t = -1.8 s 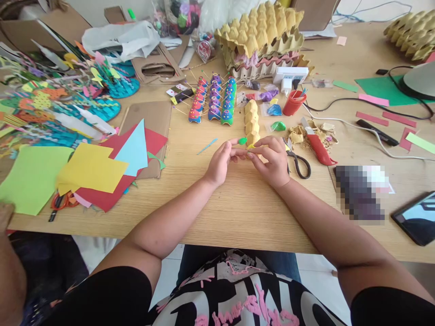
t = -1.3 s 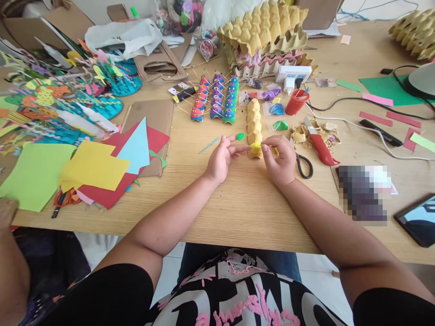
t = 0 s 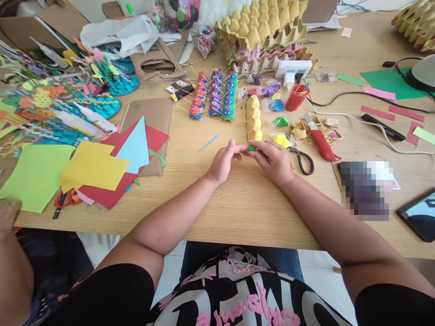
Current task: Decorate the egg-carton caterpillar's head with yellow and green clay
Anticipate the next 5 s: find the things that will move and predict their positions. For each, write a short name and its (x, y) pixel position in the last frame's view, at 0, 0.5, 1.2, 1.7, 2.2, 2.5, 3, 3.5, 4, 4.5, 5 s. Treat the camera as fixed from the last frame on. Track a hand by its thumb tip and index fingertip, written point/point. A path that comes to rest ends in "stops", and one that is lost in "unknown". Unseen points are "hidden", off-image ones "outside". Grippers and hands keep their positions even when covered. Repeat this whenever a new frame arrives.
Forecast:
small piece of green clay: (253, 149) (247, 141) (252, 146) (251, 153) (253, 150) stops
left hand: (230, 135)/(253, 150) (224, 133)/(249, 142) (237, 148)/(258, 152) (228, 139)/(256, 149) (215, 128)/(250, 133) (219, 131)/(248, 129) (219, 132)/(249, 135) (215, 128)/(246, 134) (213, 127)/(244, 134) (215, 126)/(245, 139) (213, 125)/(244, 139)
right hand: (249, 151)/(245, 144) (264, 139)/(257, 133) (253, 151)/(248, 160) (252, 152)/(244, 158) (248, 152)/(244, 151) (250, 150)/(253, 157) (249, 149)/(262, 155) (247, 153)/(257, 151) (247, 154)/(254, 148) stops

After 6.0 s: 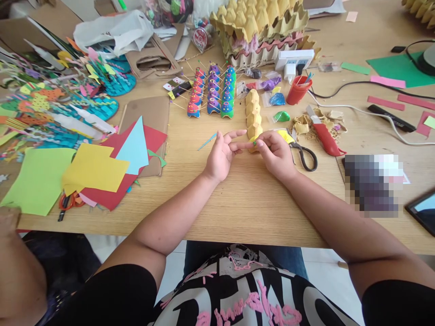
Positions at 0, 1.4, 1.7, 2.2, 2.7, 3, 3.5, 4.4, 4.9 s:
left hand: (213, 124)/(244, 131) (213, 126)/(247, 130) (216, 125)/(252, 131) (222, 125)/(258, 138) (221, 127)/(255, 139) (226, 127)/(257, 141) (225, 127)/(257, 138) (245, 140)/(256, 147) (235, 133)/(258, 152)
right hand: (256, 141)/(257, 144) (255, 143)/(251, 139) (255, 142)/(260, 143) (250, 145)/(256, 137) (249, 147)/(253, 137) (251, 145)/(253, 139) (250, 146)/(251, 139) (245, 155)/(250, 140) (251, 143)/(252, 139)

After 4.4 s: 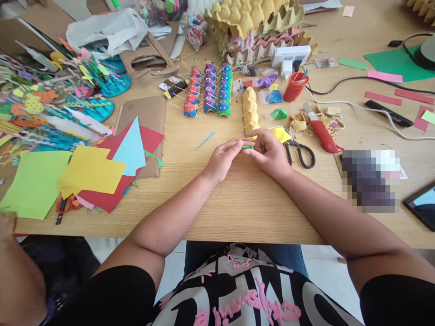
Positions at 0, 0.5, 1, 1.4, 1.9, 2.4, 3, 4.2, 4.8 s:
small piece of green clay: (247, 147) (249, 148) (255, 144) (249, 147) (253, 142) (258, 144) hidden (246, 142) (244, 144)
left hand: (242, 139)/(252, 146) (231, 132)/(255, 150) (223, 124)/(254, 145) (217, 122)/(255, 141) (215, 121)/(254, 138) (219, 123)/(256, 145) (219, 122)/(256, 141) (248, 144)/(247, 140) (239, 136)/(246, 144)
right hand: (241, 153)/(247, 138) (248, 142)/(249, 138) (244, 146)/(247, 138) (244, 148)/(246, 142) (255, 141)/(258, 147) (262, 135)/(266, 152) (246, 145)/(259, 148) (249, 143)/(251, 155) (248, 145)/(248, 155)

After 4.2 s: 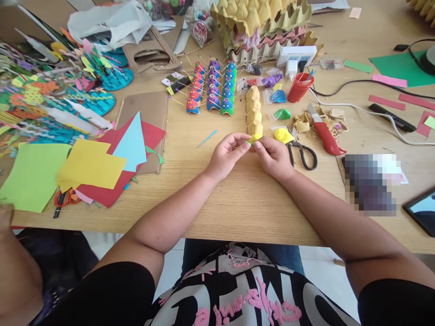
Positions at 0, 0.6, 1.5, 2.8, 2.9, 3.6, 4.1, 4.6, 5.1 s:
left hand: (251, 143)/(250, 139) (243, 135)/(248, 143) (245, 137)/(248, 144) (250, 142)/(251, 142) (249, 141)/(250, 143) (249, 141)/(248, 144) (245, 138)/(244, 139) (238, 131)/(238, 143) (247, 142)/(248, 139)
right hand: (253, 142)/(254, 155) (252, 144)/(251, 154) (252, 142)/(252, 153) (254, 141)/(250, 152) (253, 142)/(251, 151) (247, 149)/(249, 150) (266, 132)/(262, 138) (252, 148)/(259, 136) (251, 145)/(253, 132)

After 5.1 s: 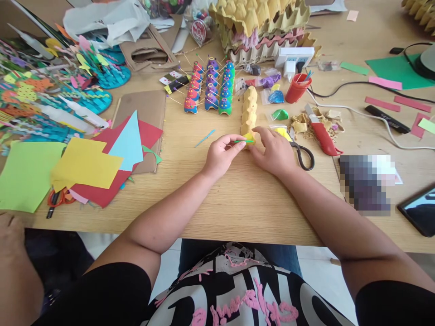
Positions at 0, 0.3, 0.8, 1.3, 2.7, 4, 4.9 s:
left hand: (245, 142)/(246, 139) (251, 146)/(249, 143) (250, 145)/(249, 142) (250, 143)/(246, 148) (249, 143)/(250, 144) (249, 146)/(248, 136) (248, 142)/(245, 149)
right hand: (249, 145)/(251, 132) (242, 149)/(246, 149) (246, 143)/(250, 151) (251, 140)/(252, 155) (248, 145)/(248, 154) (249, 142)/(251, 151) (255, 138)/(253, 158)

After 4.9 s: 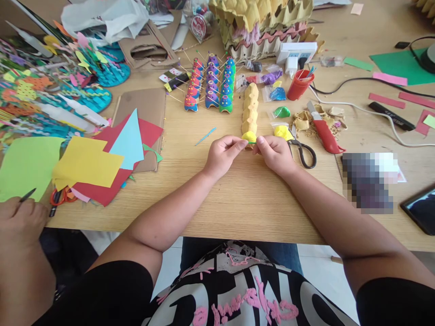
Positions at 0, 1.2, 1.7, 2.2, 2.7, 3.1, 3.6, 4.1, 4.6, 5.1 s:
left hand: (250, 139)/(246, 147) (248, 138)/(245, 139) (249, 141)/(246, 133) (245, 136)/(244, 136) (243, 134)/(244, 136) (249, 138)/(250, 139) (251, 140)/(251, 139) (249, 135)/(249, 148) (252, 139)/(250, 138) (247, 133)/(247, 145)
right hand: (256, 136)/(254, 156) (246, 147)/(249, 140) (251, 141)/(253, 137) (248, 146)/(248, 134) (253, 138)/(249, 130) (250, 143)/(251, 142) (251, 141)/(254, 146) (255, 137)/(256, 155) (248, 142)/(254, 142) (254, 137)/(256, 153)

